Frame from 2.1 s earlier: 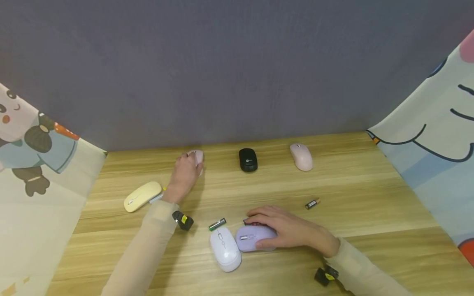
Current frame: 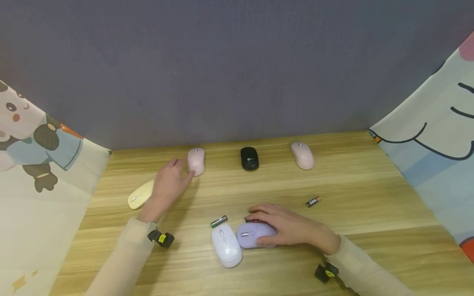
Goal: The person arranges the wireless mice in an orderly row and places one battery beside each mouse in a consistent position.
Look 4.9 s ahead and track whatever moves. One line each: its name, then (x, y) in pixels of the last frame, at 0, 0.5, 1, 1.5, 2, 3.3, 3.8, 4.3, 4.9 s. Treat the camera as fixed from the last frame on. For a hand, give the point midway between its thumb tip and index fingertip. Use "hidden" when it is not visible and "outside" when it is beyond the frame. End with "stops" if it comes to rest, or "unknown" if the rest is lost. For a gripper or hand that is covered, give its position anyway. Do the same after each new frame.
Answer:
purple wireless mouse: (257, 235) (257, 235) (257, 235) (257, 235) (257, 235) (257, 236) (257, 233) (261, 225) (262, 225)
left hand: (189, 167) (175, 175) (162, 185) (158, 187) (153, 188) (154, 189) (154, 189) (154, 189) (170, 203)

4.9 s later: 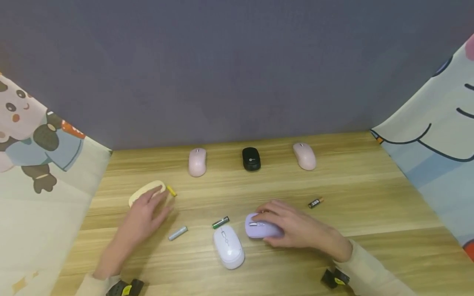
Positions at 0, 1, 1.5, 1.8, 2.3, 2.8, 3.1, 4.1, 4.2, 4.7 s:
purple wireless mouse: (264, 226) (270, 211) (289, 186) (303, 177) (315, 179) stops
silver-gray battery: (178, 234) (183, 242) stops
left hand: (172, 204) (186, 247) stops
right hand: (261, 233) (267, 216) (288, 187) (302, 177) (316, 175) (319, 175) (319, 174) (317, 177) stops

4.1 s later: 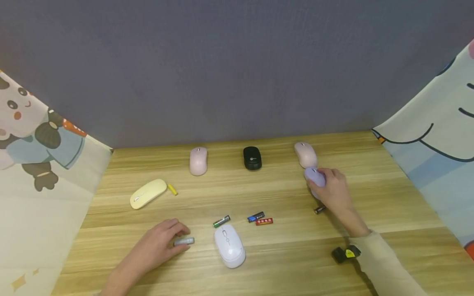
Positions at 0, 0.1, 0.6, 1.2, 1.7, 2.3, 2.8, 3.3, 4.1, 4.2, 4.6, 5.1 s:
black and copper battery: (321, 209) (321, 209) (321, 209) (321, 209) (321, 209) (321, 209) (321, 209) (375, 270) (354, 242) (349, 238) (337, 230) (319, 222)
right hand: (318, 176) (319, 177) (320, 178) (320, 178) (318, 177) (343, 163) (368, 234) (377, 276) (355, 250) (351, 247) (339, 238) (323, 228)

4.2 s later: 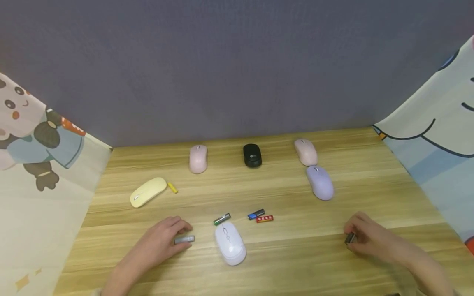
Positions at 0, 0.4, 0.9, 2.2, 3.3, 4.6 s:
black and copper battery: (351, 238) (339, 230) (320, 221) (313, 219) hidden (313, 219)
left hand: (191, 240) (193, 240) (196, 236) (197, 237) (179, 212) (153, 193)
right hand: (352, 244) (339, 235) (323, 225) (316, 222) (303, 212) (233, 233)

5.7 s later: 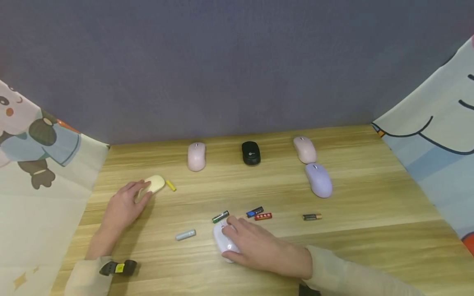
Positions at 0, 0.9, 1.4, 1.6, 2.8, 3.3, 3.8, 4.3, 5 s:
white wireless mouse: (228, 240) (231, 243) (233, 243) (235, 240) (256, 180) stops
right hand: (224, 245) (229, 249) (231, 249) (231, 245) (253, 180) (254, 179) (255, 179) (258, 181) (259, 182)

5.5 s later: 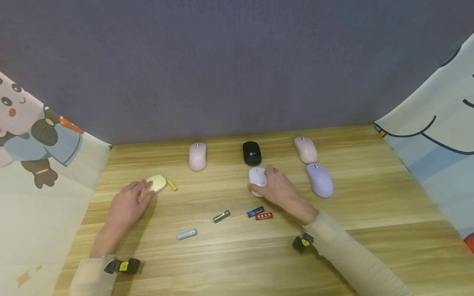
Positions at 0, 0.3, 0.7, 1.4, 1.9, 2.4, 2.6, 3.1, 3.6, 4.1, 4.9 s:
pale yellow wireless mouse: (150, 188) (150, 188) (150, 189) (150, 189) (149, 188) (155, 183) (162, 184) (178, 189) (188, 192) (193, 194) (198, 192)
left hand: (152, 188) (151, 189) (152, 189) (150, 187) (150, 188) (155, 183) (162, 184) (179, 189) (190, 194) (198, 195) (197, 183)
right hand: (260, 181) (261, 178) (276, 173) (311, 169) (317, 171) stops

